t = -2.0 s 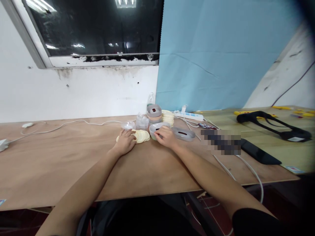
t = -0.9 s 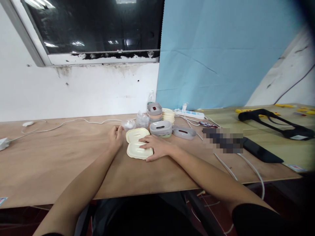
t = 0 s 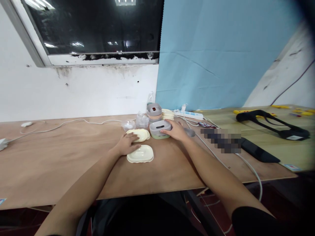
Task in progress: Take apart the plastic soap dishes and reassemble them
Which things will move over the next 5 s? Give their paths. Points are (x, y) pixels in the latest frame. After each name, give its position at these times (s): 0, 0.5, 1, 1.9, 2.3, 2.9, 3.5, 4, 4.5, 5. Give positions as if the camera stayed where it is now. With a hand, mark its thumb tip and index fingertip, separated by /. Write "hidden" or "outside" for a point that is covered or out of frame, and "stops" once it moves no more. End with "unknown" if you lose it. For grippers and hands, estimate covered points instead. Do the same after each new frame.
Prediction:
gray slotted soap tray: (160, 127) (145, 136) (142, 147) (139, 151) (141, 151) (141, 152) stops
clear soap dish lid with sticker: (128, 125) (128, 125) (128, 125) (128, 125) (126, 125) (141, 140) (140, 144) stops
left hand: (140, 146)/(140, 139) (138, 143)/(139, 130) (138, 157)/(140, 139) (125, 129)/(124, 125) (123, 130)/(119, 127) (134, 135)/(131, 142) (136, 147)/(131, 139) (140, 152)/(140, 144) (139, 155)/(138, 147) (139, 152)/(141, 144)
right hand: (161, 130)/(165, 120) (148, 141)/(149, 129) (149, 158)/(142, 137) (147, 165)/(140, 140) (148, 164)/(140, 139) (148, 136)/(146, 135) (144, 141)/(143, 138) (144, 145)/(143, 139) (145, 141)/(144, 135) (145, 142)/(143, 135)

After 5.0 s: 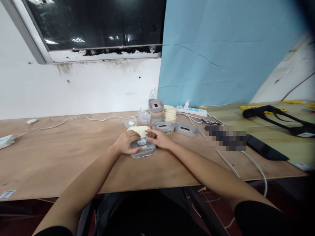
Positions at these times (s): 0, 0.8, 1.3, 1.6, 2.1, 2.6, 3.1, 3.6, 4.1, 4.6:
cream soap dish base: (139, 130) (139, 130) (141, 129) (142, 130) (143, 131) (143, 131) (143, 132) (144, 131) (142, 132) (141, 141)
gray slotted soap tray: (143, 149) (141, 147) (138, 145) (133, 144) (116, 133) (115, 133) (102, 125) (99, 127) stops
clear soap dish lid with sticker: (142, 142) (139, 142) (138, 140) (131, 138) (116, 129) (115, 129) (102, 122) (99, 123) stops
left hand: (141, 149)/(142, 141) (141, 145)/(143, 136) (140, 145)/(138, 138) (133, 144)/(132, 133) (111, 124)/(107, 124) (120, 131)/(117, 127) (107, 128)/(104, 123) (133, 135)/(134, 129) (133, 135)/(135, 134) (133, 134)/(133, 131)
right hand: (147, 139)/(145, 132) (145, 141)/(142, 136) (147, 137)/(147, 134) (147, 138)/(147, 135) (148, 140)/(146, 137) (147, 140)/(146, 137) (150, 135)/(149, 133) (153, 132)/(151, 131) (150, 141)/(147, 135) (151, 137)/(152, 138)

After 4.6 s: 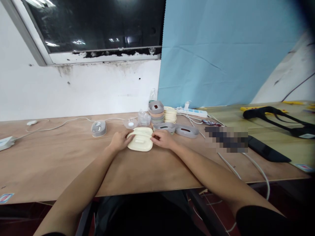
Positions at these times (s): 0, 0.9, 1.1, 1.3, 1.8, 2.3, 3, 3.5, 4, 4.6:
cream soap dish base: (141, 143) (142, 149) (142, 149) (142, 149) (142, 149) (142, 149) (142, 149) hidden hidden hidden
gray slotted soap tray: (165, 127) (160, 128) (154, 125) (152, 126) (141, 130) (141, 132) (142, 143) (142, 146) (140, 147) (140, 147)
left hand: (133, 136)/(133, 133) (135, 139)/(135, 137) (136, 139)/(136, 130) (139, 142)/(137, 127) (138, 140)/(127, 121) (138, 143)/(136, 124) (139, 156)/(142, 136) (139, 157)/(143, 137) (133, 132)/(132, 126) (127, 133)/(124, 133)
right hand: (151, 138)/(152, 140) (157, 129)/(158, 130) (155, 130)/(156, 130) (149, 139)/(149, 137) (150, 139)/(150, 140) (152, 130)/(153, 134) (150, 134)/(157, 141) (149, 140)/(157, 143) (147, 142)/(156, 145) (147, 143)/(156, 145)

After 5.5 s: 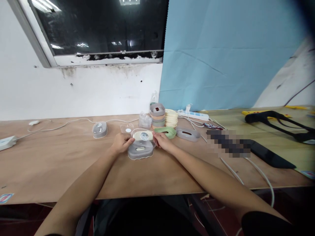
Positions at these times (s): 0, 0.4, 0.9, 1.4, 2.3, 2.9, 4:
gray slotted soap tray: (141, 150) (141, 150) (146, 149) (145, 147) (144, 145) (134, 132) (96, 123)
clear soap dish lid with sticker: (143, 136) (143, 141) (144, 141) (145, 141) (144, 140) (134, 127) (96, 120)

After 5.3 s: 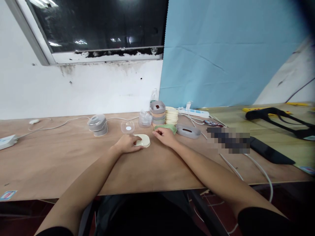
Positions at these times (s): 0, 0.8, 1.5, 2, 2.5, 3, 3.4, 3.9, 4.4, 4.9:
green slotted soap tray: (167, 129) (145, 130) (142, 131) (139, 137) (138, 139) (138, 141) (138, 142) (139, 144) (139, 144) (143, 145)
clear soap dish lid with sticker: (128, 128) (128, 128) (128, 128) (128, 128) (128, 128) (128, 127) (128, 128) (137, 130) (140, 135) (142, 139)
left hand: (142, 148)/(141, 141) (138, 139)/(134, 122) (138, 141)/(134, 122) (134, 141)/(133, 130) (135, 146)/(134, 132) (130, 133)/(130, 129) (126, 134)/(127, 129) (128, 128)/(123, 117) (134, 136)/(133, 131) (141, 153)/(143, 136)
right hand: (153, 132)/(155, 135) (148, 143)/(148, 143) (154, 126)/(153, 130) (149, 131)/(153, 142) (144, 139)/(152, 143) (145, 138)/(153, 143) (146, 138)/(153, 143) (149, 133)/(149, 130) (148, 136)/(147, 131) (149, 134)/(146, 134)

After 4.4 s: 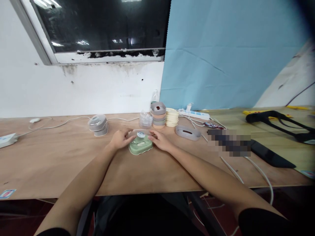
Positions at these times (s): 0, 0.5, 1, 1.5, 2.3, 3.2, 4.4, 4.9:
green slotted soap tray: (140, 146) (143, 145) (143, 142) (142, 141) (135, 130) (94, 119) stops
clear soap dish lid with sticker: (141, 136) (142, 139) (143, 138) (143, 136) (135, 127) (93, 115) stops
left hand: (135, 137)/(133, 131) (141, 154)/(143, 137) (142, 151)/(144, 135) (142, 151)/(143, 133) (131, 139)/(132, 123) (99, 123)/(81, 117) (98, 122)/(84, 118) (118, 127)/(118, 123)
right hand: (148, 137)/(147, 132) (149, 135)/(147, 135) (150, 134)/(148, 135) (150, 135)/(147, 130) (149, 140)/(147, 134) (149, 141)/(148, 137) (150, 139)/(148, 135) (172, 122)/(175, 115)

